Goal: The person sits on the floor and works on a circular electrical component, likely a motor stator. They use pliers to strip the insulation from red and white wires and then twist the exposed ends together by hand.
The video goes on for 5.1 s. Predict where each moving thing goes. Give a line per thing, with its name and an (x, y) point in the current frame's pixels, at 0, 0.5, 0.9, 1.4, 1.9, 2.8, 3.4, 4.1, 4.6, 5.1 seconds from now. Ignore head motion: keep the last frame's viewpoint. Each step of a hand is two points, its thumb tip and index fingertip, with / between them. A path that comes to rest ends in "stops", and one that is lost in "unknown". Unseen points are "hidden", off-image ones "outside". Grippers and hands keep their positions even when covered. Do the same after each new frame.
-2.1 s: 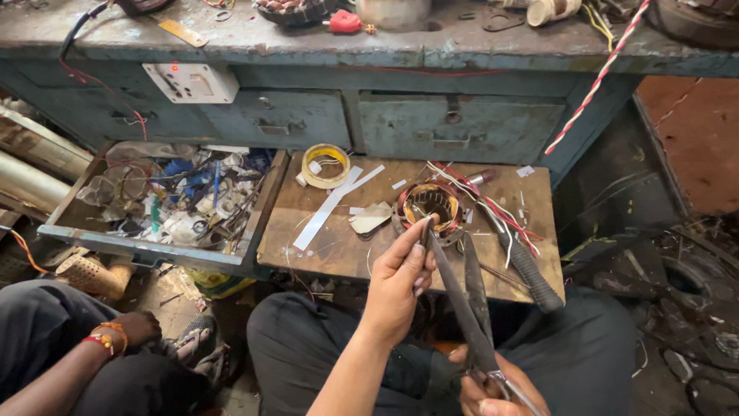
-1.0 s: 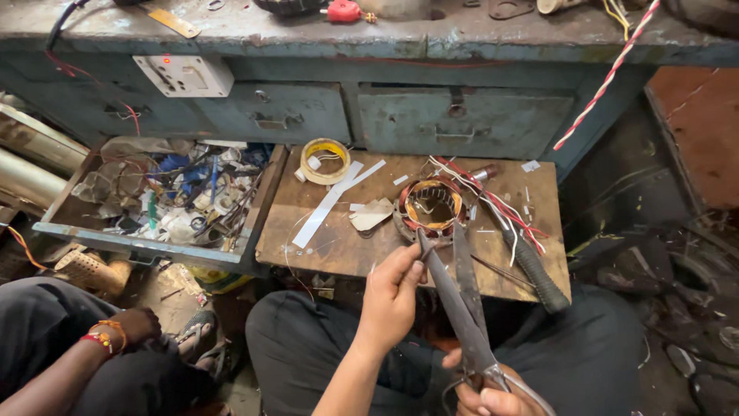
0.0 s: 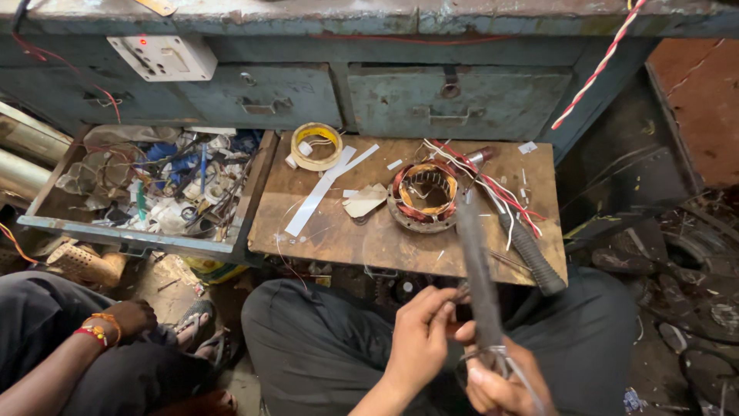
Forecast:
large metal scissors: (486, 318) (508, 407) (446, 382) stops
bunch of brown insulating sleeves: (460, 296) (377, 299) (375, 296) (372, 294) (395, 318) (538, 222) (517, 217) (377, 318) (373, 317) (370, 315)
red wire: (491, 187) (491, 187) (491, 187) (489, 159) (525, 192) (552, 231) (652, 279) (451, 323) (444, 329) (436, 331)
left hand: (447, 306)/(458, 294) (381, 308)/(389, 296) (381, 305)/(393, 296) (376, 303)/(392, 299) (414, 320)/(416, 314) (512, 220)/(524, 201) (506, 224)/(512, 196) (394, 308)/(390, 303) (388, 307)/(384, 302) (392, 310)/(388, 295)
right hand: (478, 378)/(459, 333) (541, 411)/(526, 393) (526, 259)/(528, 240) (531, 173)/(538, 167) (567, 223)/(573, 214) (579, 246)/(574, 233) (708, 322)/(700, 304) (454, 344)/(449, 317) (455, 340)/(457, 329) (452, 348)/(449, 335)

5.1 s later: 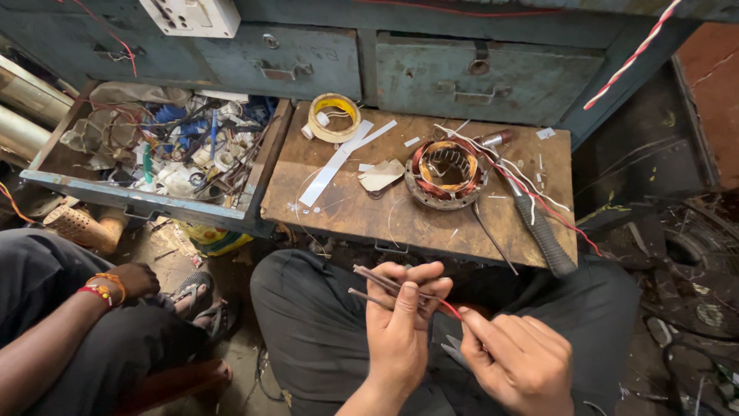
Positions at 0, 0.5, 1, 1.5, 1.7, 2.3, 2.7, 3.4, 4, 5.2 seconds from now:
bunch of brown insulating sleeves: (386, 288) (395, 301) (400, 302) (405, 301) (397, 295) (408, 301) (367, 313) (371, 307) (369, 300) (408, 279)
red wire: (449, 307) (458, 322) (450, 317) (452, 315) (453, 313) (422, 296) (489, 271) (412, 227) stops
red wire: (536, 200) (536, 200) (536, 200) (536, 200) (536, 200) (536, 200) (536, 200) (517, 186) (564, 163) (475, 307)
left hand: (409, 283)/(404, 269) (430, 301)/(427, 282) (432, 303)/(430, 291) (438, 303)/(437, 285) (427, 298)/(426, 278) (437, 304)/(440, 280) (382, 308)/(391, 296) (375, 306)/(390, 311) (366, 301)/(382, 306) (404, 275)/(416, 277)
right hand: (469, 322)/(468, 309) (455, 322)/(453, 309) (450, 324)/(449, 323) (448, 318)/(453, 311) (449, 319)/(456, 308) (453, 316)/(454, 310) (444, 247)/(450, 242) (524, 198)/(538, 189) (570, 186)/(570, 175) (470, 305)/(477, 301)

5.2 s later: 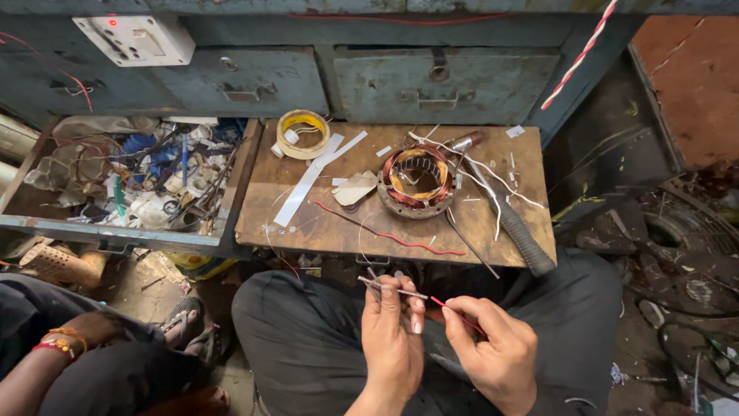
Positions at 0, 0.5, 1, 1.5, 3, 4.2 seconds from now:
bunch of brown insulating sleeves: (388, 288) (389, 292) (386, 291) (395, 294) (398, 300) (417, 280)
red wire: (453, 311) (443, 315) (442, 315) (450, 322) (439, 326) (418, 274)
left hand: (383, 285)/(395, 285) (387, 289)/(398, 293) (384, 290)/(395, 292) (413, 303)/(413, 294) (429, 310)/(422, 304) (432, 282)/(437, 278)
right hand: (449, 310)/(454, 305) (444, 314)/(449, 309) (442, 317)/(447, 311) (441, 321)/(442, 311) (444, 323)/(449, 315) (451, 291)/(446, 288)

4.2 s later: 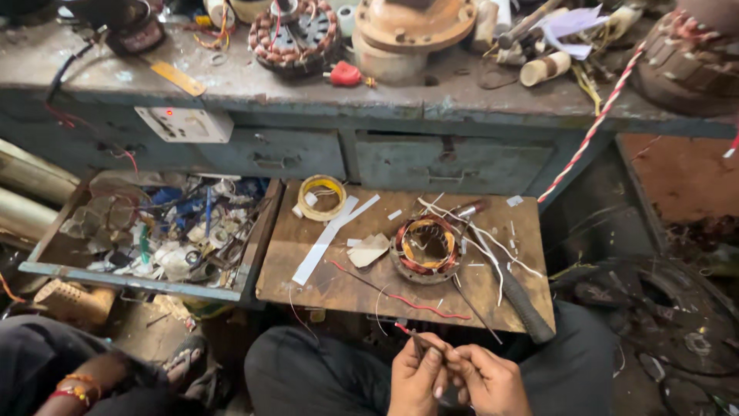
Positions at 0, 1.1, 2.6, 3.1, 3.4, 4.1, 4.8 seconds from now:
bunch of brown insulating sleeves: (423, 346) (375, 376) (379, 371) (449, 349) (442, 337) (426, 306) (406, 312)
red wire: (425, 346) (375, 279) (413, 285) stops
white wire: (483, 250) (483, 250) (511, 263) (464, 344) (455, 341) (469, 323) (475, 331)
left hand: (437, 348)/(442, 344) (377, 381)/(390, 378) (380, 379)/(394, 383) (469, 346)/(477, 350) (426, 288)/(436, 295) (416, 297)/(436, 286) (414, 305)/(426, 298)
right hand: (455, 357)/(450, 354) (406, 301)/(413, 289) (545, 268)/(549, 258) (498, 394)/(492, 378) (487, 404)/(482, 399) (471, 335)/(474, 321) (468, 327)/(475, 321)

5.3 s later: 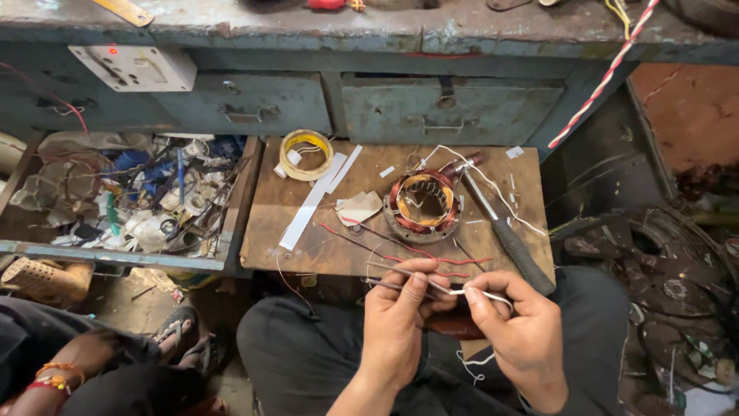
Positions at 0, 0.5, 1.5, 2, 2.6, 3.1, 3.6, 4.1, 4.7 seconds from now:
bunch of brown insulating sleeves: (398, 280) (385, 288) (401, 297) (409, 305) (359, 320) (322, 331) (320, 345) (375, 306) (334, 248)
white wire: (479, 295) (473, 279) (465, 294) (447, 279) (439, 290) (402, 308) (381, 232) (390, 250) (390, 250)
white wire: (490, 183) (490, 183) (490, 183) (490, 183) (490, 183) (490, 183) (490, 183) (477, 176) (519, 229)
left hand: (420, 276)/(432, 265) (420, 278)/(420, 259) (432, 289)/(438, 273) (445, 290)/(454, 279) (426, 301)/(432, 275) (339, 310)/(353, 299) (328, 329)/(334, 315) (374, 296)/(377, 284) (336, 228)/(334, 193)
right hand: (473, 296)/(472, 291) (468, 293)/(478, 276) (457, 304)/(467, 292) (459, 299)/(460, 286) (461, 316)/(462, 301) (461, 339)/(462, 329) (422, 273)/(424, 252) (502, 194)/(506, 183) (567, 261)/(575, 258)

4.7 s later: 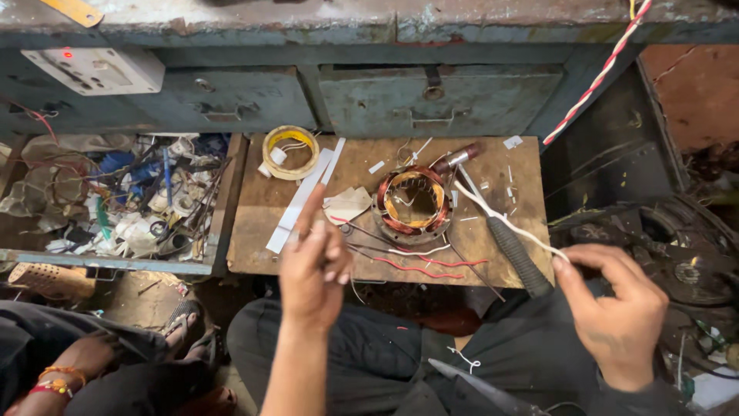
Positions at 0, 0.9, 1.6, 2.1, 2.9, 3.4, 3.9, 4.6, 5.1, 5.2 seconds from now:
bunch of brown insulating sleeves: (321, 248) (398, 352) (384, 286) (385, 289) (399, 289) (411, 289) (415, 295) (425, 305) (426, 315) (432, 326)
white wire: (512, 226) (449, 363) (447, 298) (447, 306) (431, 299) (431, 299) (417, 298) (406, 299) (399, 303) (405, 311)
left hand: (321, 229)/(319, 191) (425, 335)/(432, 331) (392, 280)/(404, 259) (402, 288)/(400, 264) (420, 294)/(405, 252) (425, 299)/(409, 251) (427, 306)/(421, 265) (427, 310)/(429, 295) (401, 315)/(406, 294) (396, 310)/(404, 294)
right hand: (564, 259)/(572, 255) (438, 364)/(439, 337) (454, 301)/(460, 292) (450, 309)/(453, 300) (446, 308)/(453, 299) (443, 309)/(447, 294) (450, 321)/(442, 313) (448, 324)/(449, 317) (451, 336)/(449, 331) (454, 343)/(452, 335)

